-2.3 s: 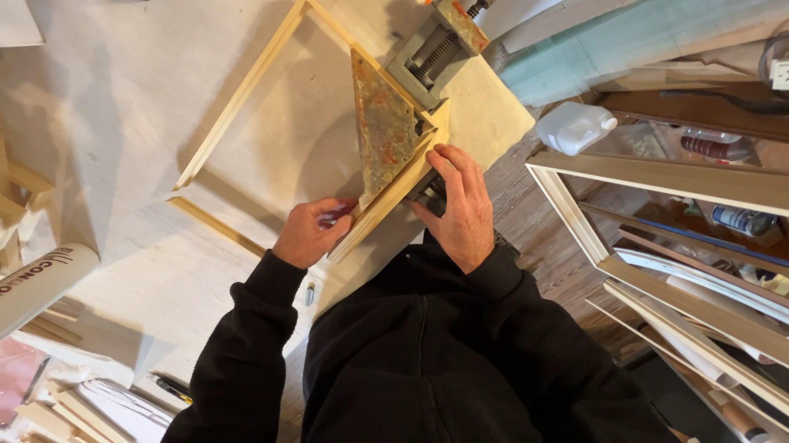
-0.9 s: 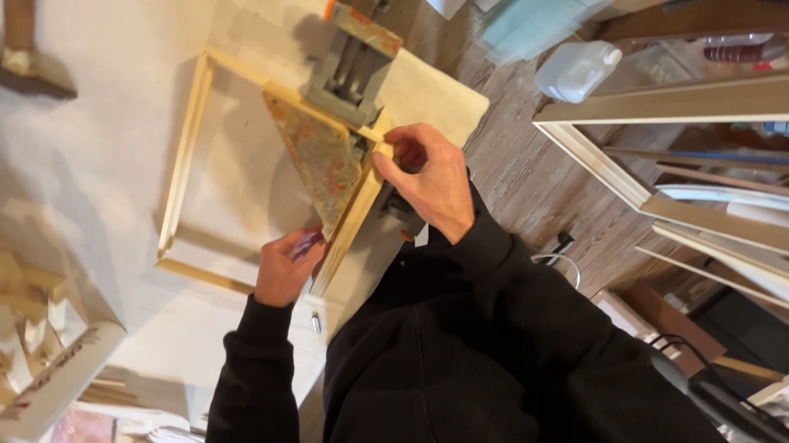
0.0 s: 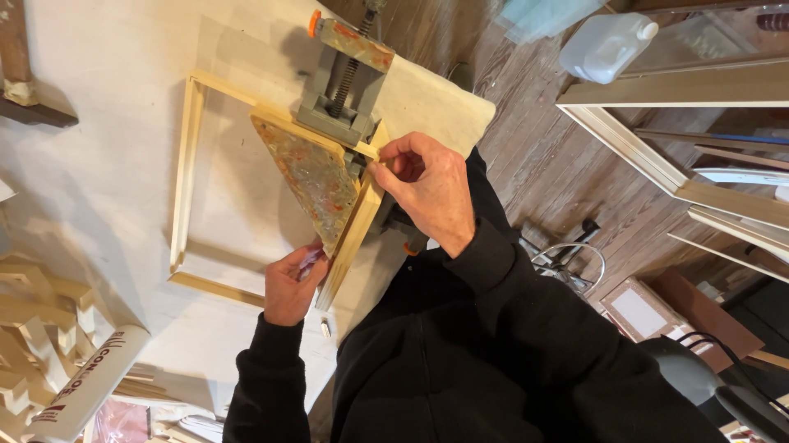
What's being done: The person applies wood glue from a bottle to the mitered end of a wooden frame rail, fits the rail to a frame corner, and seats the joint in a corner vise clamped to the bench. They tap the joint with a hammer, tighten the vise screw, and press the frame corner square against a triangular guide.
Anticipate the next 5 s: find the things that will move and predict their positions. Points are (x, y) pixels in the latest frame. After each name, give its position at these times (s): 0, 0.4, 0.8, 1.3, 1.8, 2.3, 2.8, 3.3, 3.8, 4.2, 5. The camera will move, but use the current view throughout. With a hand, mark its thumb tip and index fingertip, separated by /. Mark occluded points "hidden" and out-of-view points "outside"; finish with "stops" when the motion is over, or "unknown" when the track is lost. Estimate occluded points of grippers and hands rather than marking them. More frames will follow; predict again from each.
light wooden picture frame: (265, 197) (265, 195) (259, 188) (253, 190) (262, 191) (271, 191) (270, 191) (270, 188) (269, 183) (271, 183) (273, 177)
right hand: (374, 167)/(388, 159) (406, 167)/(427, 165) (426, 156)/(425, 174) (367, 209)/(392, 160) (371, 210)/(398, 163) (372, 242)/(386, 200) (388, 237)/(349, 225) (393, 232)/(350, 223) (417, 258)/(420, 238) (469, 264)/(482, 242) (484, 244)/(470, 253)

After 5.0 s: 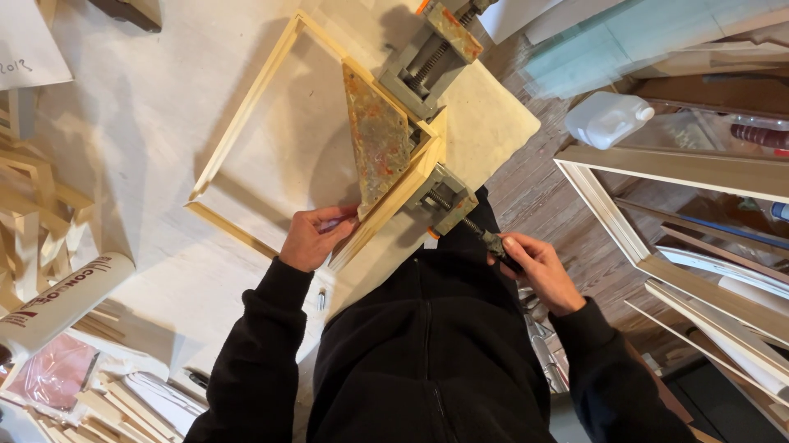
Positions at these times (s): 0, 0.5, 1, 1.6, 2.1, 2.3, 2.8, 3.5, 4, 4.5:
light wooden picture frame: (314, 144) (315, 146) (304, 129) (309, 118) (304, 91) stops
loose mitered wooden strip: (390, 204) (389, 204) (381, 188) (388, 178) (379, 136) stops
small metal strip of nails: (322, 299) (322, 299) (322, 299) (322, 299) (322, 299) (322, 299) (322, 299) (322, 299) (362, 307) (381, 405)
black vise screw handle: (499, 249) (500, 250) (497, 232) (496, 227) (496, 227) (496, 227) (501, 175) (531, 184) stops
left hand: (352, 224)/(356, 209) (352, 222)/(357, 206) (346, 210)/(347, 196) (351, 196)/(355, 180) (329, 215)/(318, 202) (423, 235)/(421, 226) (525, 160)/(529, 184) (397, 240)/(368, 249) (382, 284)/(371, 277) (409, 354)/(405, 340)
right hand: (508, 240)/(491, 249) (508, 242)/(493, 248) (480, 233)/(502, 232) (475, 194)/(511, 190) (527, 91)/(533, 101) outside/(617, 15) outside outside (395, 293)/(375, 293) (405, 357)/(393, 360)

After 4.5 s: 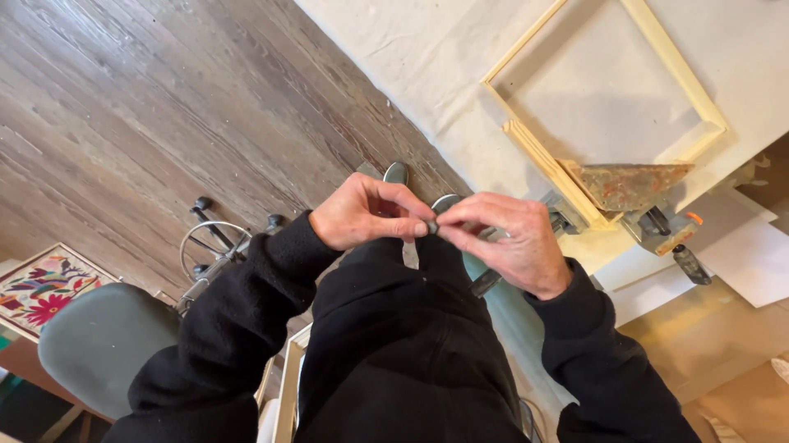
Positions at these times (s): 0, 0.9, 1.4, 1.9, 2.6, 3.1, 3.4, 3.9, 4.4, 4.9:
small metal strip of nails: (432, 226) (434, 247) (420, 242) (423, 238) (465, 242) (460, 125) (458, 71) stops
tiny metal nail: hidden hidden hidden hidden (475, 257) (532, 254) (548, 257) (540, 250) (536, 253) (545, 260)
left hand: (418, 228)/(430, 220) (421, 253)/(432, 251) (410, 247)/(418, 239) (418, 249)/(423, 222) (442, 238)/(454, 223) (446, 94)/(451, 85) (465, 112)/(475, 85) (533, 255)/(549, 245) (527, 269)/(544, 254) (508, 233)/(516, 226)
right hand: (445, 235)/(441, 221) (449, 258)/(457, 251) (433, 255)/(439, 237) (432, 254)/(429, 234) (478, 259)/(487, 250) (544, 258)/(538, 248) (555, 266)/(549, 259) (542, 258)/(533, 266) (537, 265)/(531, 275) (553, 266)/(543, 275)

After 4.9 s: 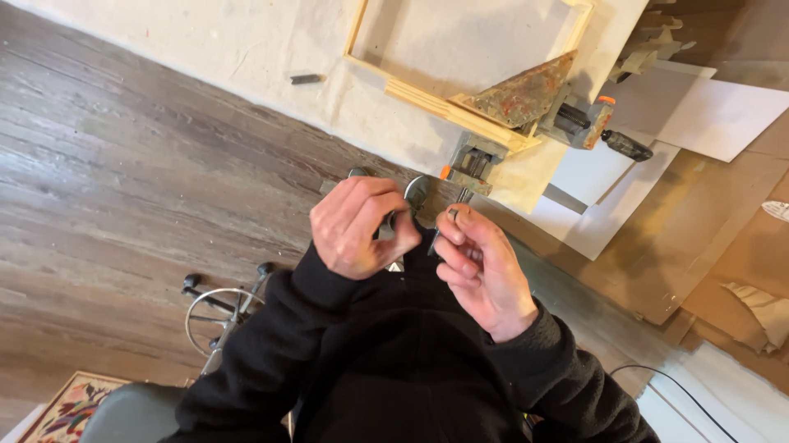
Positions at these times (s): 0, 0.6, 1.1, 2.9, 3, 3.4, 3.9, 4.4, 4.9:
wooden-handled hammer: hidden hidden hidden hidden hidden (641, 132) (558, 180) (549, 176) (548, 171)
tiny metal nail: (452, 214) (542, 168) (515, 119) hidden hidden hidden hidden hidden hidden
left hand: (401, 208)/(395, 201) (444, 203)/(444, 186) (507, 133)/(511, 119) (503, 125)/(502, 119) (503, 125)/(502, 120) (504, 133)/(503, 126) stops
right hand: (461, 216)/(457, 229) (542, 174)/(545, 165) (522, 125)/(523, 116) unknown

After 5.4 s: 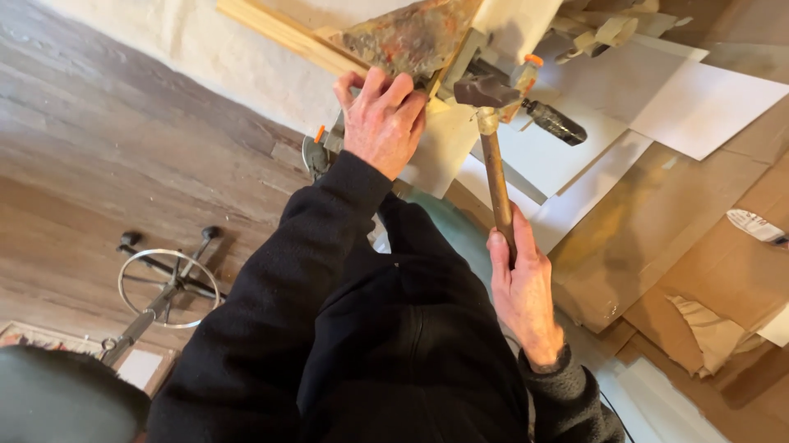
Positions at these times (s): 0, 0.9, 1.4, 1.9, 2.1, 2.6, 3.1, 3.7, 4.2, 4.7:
wooden-handled hammer: (493, 160) (535, 203) (493, 195) (502, 188) (509, 198) (500, 189) (549, 172) hidden hidden hidden
black vise screw handle: (556, 123) (556, 123) (556, 123) (556, 123) (556, 123) (556, 123) (556, 123) (556, 123) (546, 136) (541, 129)
left hand: (423, 108)/(419, 106) (420, 127)/(455, 44) (420, 133)/(454, 46) (421, 128)/(454, 47) (422, 131)/(453, 47) (415, 125)/(455, 47) (422, 132)/(452, 37) (416, 129)/(432, 89) (368, 183)/(337, 175) (359, 184)/(346, 199)
right hand: (493, 237)/(508, 202) (515, 282)/(514, 269) (491, 254)/(495, 251) (497, 252)/(501, 246) (497, 257)/(502, 250) (497, 254)/(501, 246) (535, 239)/(534, 228) outside (540, 98)/(533, 123) (539, 94)/(549, 136)

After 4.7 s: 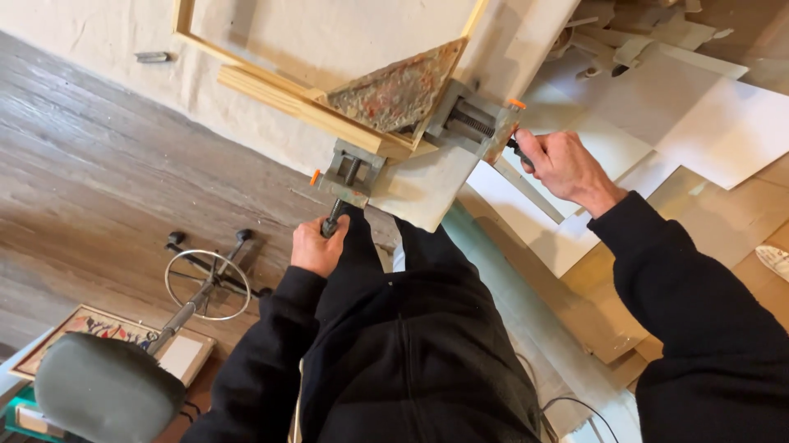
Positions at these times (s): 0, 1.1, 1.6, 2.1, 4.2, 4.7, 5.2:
light wooden picture frame: (335, 31) (335, 31) (335, 31) (335, 31) outside outside outside
black vise screw handle: (330, 225) (324, 248) (322, 242) hidden hidden hidden hidden
black vise screw handle: (533, 158) (554, 164) (552, 164) (481, 128) stops
left hand: (346, 214)/(336, 226) (314, 231)/(339, 246) (335, 241)/(321, 232) (335, 205)/(306, 174) outside unknown
right hand: (520, 130)/(535, 169) (543, 171)/(559, 157) (565, 152)/(553, 169) (549, 169)/(588, 141) (389, 26)/(424, 16) (27, 76)/(61, 38) (47, 28)/outside

